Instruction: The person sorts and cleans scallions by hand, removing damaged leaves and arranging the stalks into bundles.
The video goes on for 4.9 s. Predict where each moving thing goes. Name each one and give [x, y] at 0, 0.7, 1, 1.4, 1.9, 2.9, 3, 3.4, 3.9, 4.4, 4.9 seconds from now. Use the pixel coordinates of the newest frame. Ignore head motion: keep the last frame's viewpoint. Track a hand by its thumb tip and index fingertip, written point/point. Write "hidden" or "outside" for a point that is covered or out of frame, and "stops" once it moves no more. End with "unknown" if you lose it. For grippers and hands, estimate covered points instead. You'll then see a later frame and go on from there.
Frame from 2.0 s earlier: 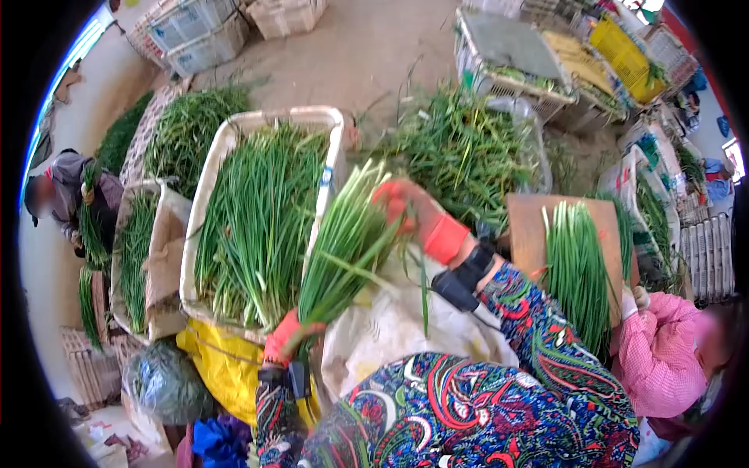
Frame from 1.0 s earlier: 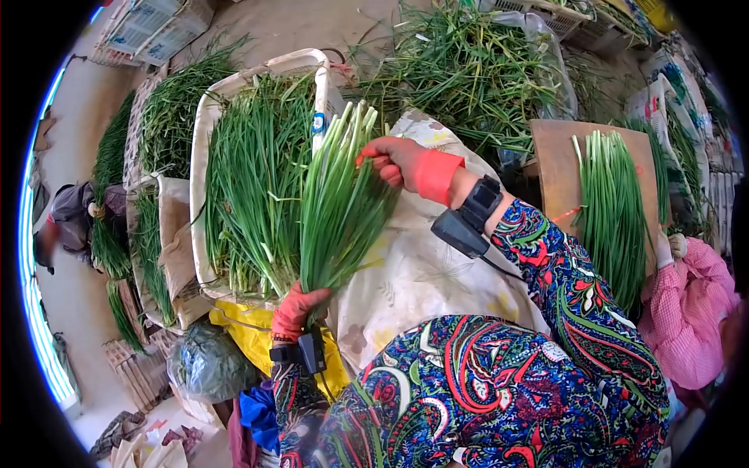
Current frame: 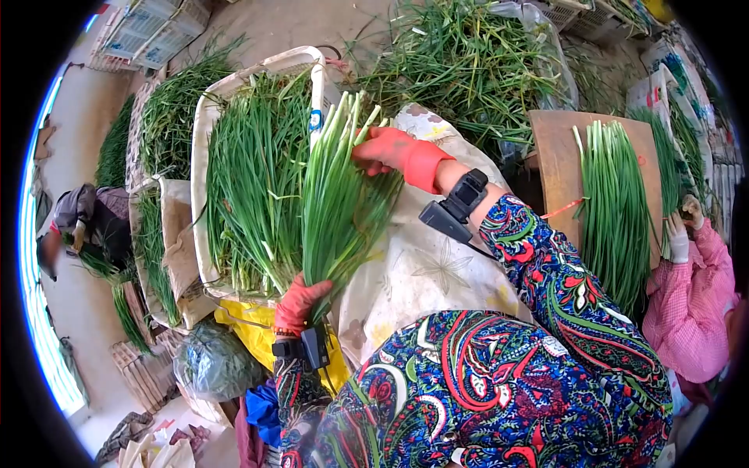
bunch of green scallions: [336, 199] [338, 202] [335, 202] [332, 205] [329, 211] stops
left hand: [329, 284]/[326, 267] [328, 282]/[326, 267] [325, 284]/[324, 268] [325, 284]/[323, 269] [319, 290]/[322, 275] [320, 285]/[321, 276] [321, 285]/[321, 275] [329, 288]/[326, 275] [324, 288]/[321, 285] [325, 284]/[325, 290] [319, 281]/[324, 302]
right hand: [353, 153]/[358, 157] [358, 151]/[363, 151] [361, 118]/[361, 135] [368, 175]/[363, 160] [409, 19]/[397, 28] [439, 76]/[429, 82] [462, 41]/[451, 42] [367, 191]/[367, 197] [423, 153]/[426, 146] [465, 56]/[463, 49] [413, 142]/[391, 173]

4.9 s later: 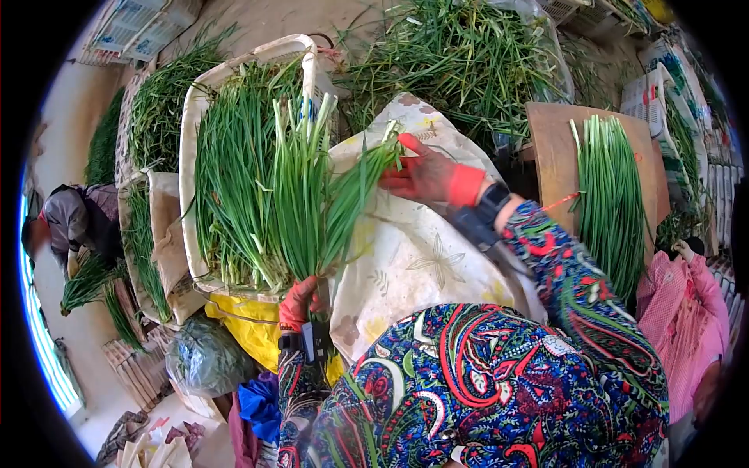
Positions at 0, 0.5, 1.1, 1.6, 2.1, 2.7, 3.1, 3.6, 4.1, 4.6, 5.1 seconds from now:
left hand: [309, 274]/[315, 296] [310, 278]/[318, 293] [313, 281]/[317, 295] [312, 281]/[315, 296] [315, 281]/[328, 282] [319, 283]/[318, 284] stops
right hand: [406, 132]/[384, 163] [392, 101]/[375, 108] [388, 155]/[385, 170] [437, 137]/[428, 145] [393, 138]/[385, 145] [372, 154]/[376, 154] [377, 93]/[374, 109] [339, 160]/[355, 162] [469, 18]/[466, 4] [330, 144]/[348, 156] [346, 152]/[355, 165]

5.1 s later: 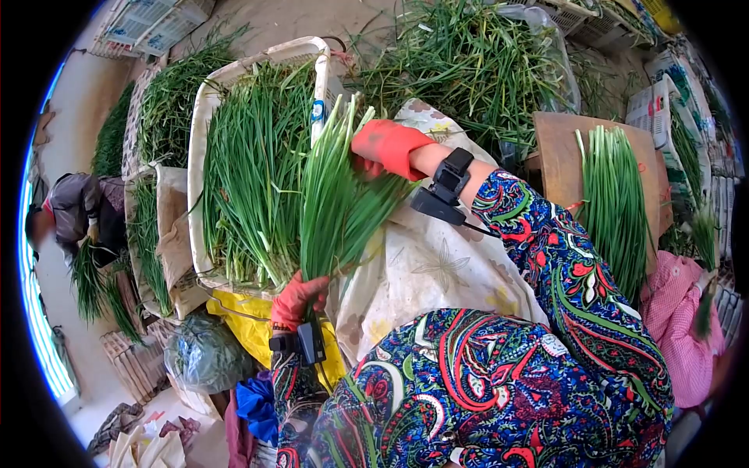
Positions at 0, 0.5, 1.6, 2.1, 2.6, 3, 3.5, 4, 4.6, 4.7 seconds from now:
right hand: [357, 154]/[364, 168] [455, 60]/[459, 63] [366, 128]/[362, 137] [417, 79]/[417, 114] [450, 23]/[440, 19] [385, 129]/[375, 139] [488, 25]/[485, 20] [396, 201]/[395, 185] [495, 53]/[485, 54] [470, 74]/[470, 49]

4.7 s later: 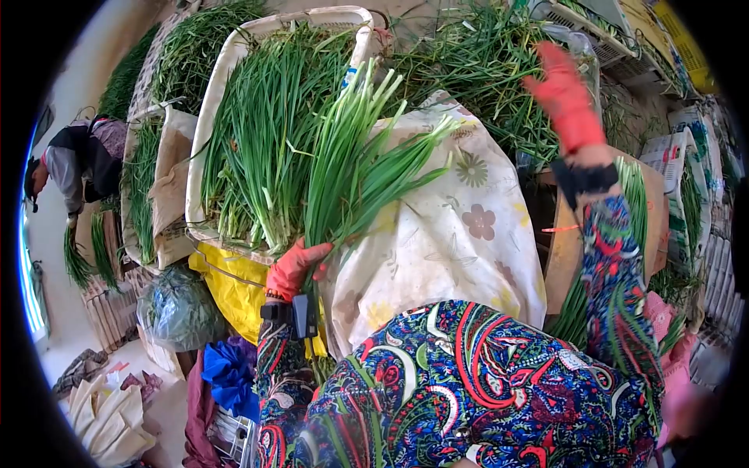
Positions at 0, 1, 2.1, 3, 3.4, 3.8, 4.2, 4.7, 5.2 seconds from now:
bunch of green scallions: [349, 170] [362, 170] [365, 175] [390, 212] [421, 212] [428, 213] [411, 235] [410, 239] [403, 247]
left hand: [327, 246]/[327, 247] [332, 253]/[331, 251] [337, 255]/[334, 252] [309, 284]/[330, 233] [329, 246]/[316, 183] [405, 259]/[414, 237] [401, 278]/[399, 249] [399, 285]/[400, 254] [401, 277]/[400, 247]
right hand: [520, 76]/[525, 53] [537, 27]/[507, 35] [419, 118]/[413, 126] [427, 163]/[394, 163] [452, 130]/[388, 136] [479, 81]/[434, 87] [437, 167]/[409, 114] [521, 44]/[513, 28] [376, 172]/[376, 190]

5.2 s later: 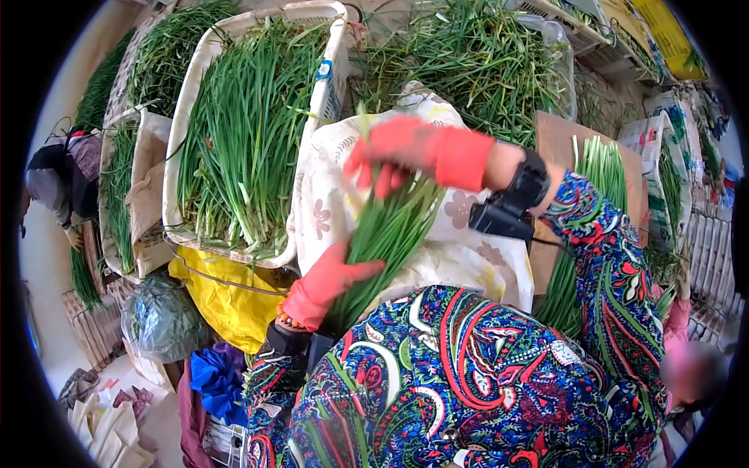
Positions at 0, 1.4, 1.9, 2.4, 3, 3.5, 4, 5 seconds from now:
bunch of green scallions: [383, 234] [376, 220] [376, 226] [372, 219] [362, 217] [363, 221] [361, 219] [363, 215]
left hand: [383, 265]/[379, 235] [359, 248]/[361, 225] [358, 246]/[362, 227] [359, 256]/[356, 229] [354, 255]/[352, 230] [355, 261]/[349, 230] [356, 257]/[351, 228] [357, 258]/[347, 221]
right hand: [352, 156]/[353, 175] [457, 61]/[448, 53] [398, 170]/[392, 165] [413, 98]/[413, 71] [415, 117]/[410, 126] [379, 175]/[377, 164] [386, 186]/[388, 194] [414, 139]/[425, 146]

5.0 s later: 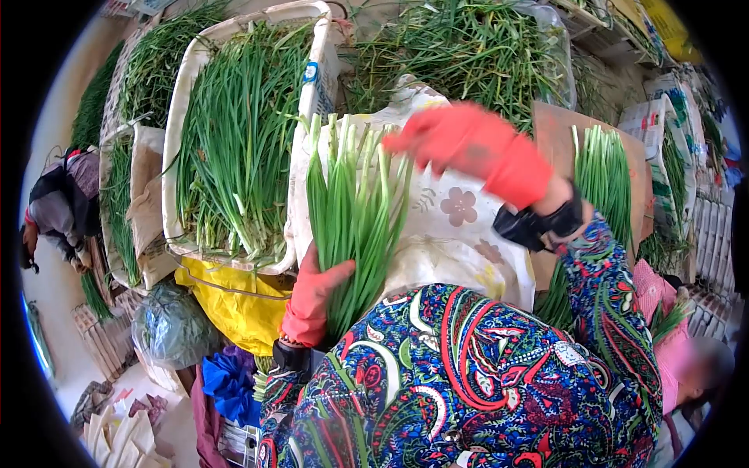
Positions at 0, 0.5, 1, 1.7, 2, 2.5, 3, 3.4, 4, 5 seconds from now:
bunch of green scallions: [353, 222] [359, 225] [358, 225] [360, 223] [358, 220] [364, 219] [368, 221] [371, 220] [375, 206] outside
left hand: [350, 266]/[339, 229] [364, 272]/[344, 229] [361, 270]/[343, 229] [363, 271]/[345, 227] [361, 267]/[343, 227] [366, 268]/[347, 224] [368, 270]/[349, 225] [368, 278]/[352, 229] [380, 256]/[353, 201] [223, 216]/[193, 199]
right hand: [395, 146]/[410, 151] [376, 160]/[394, 169] [396, 104]/[395, 119] [421, 72]/[407, 73] [459, 13]/outside [389, 140]/[373, 124] [348, 156]/[337, 107] [428, 48]/[418, 52] [380, 100]/[358, 89] unknown

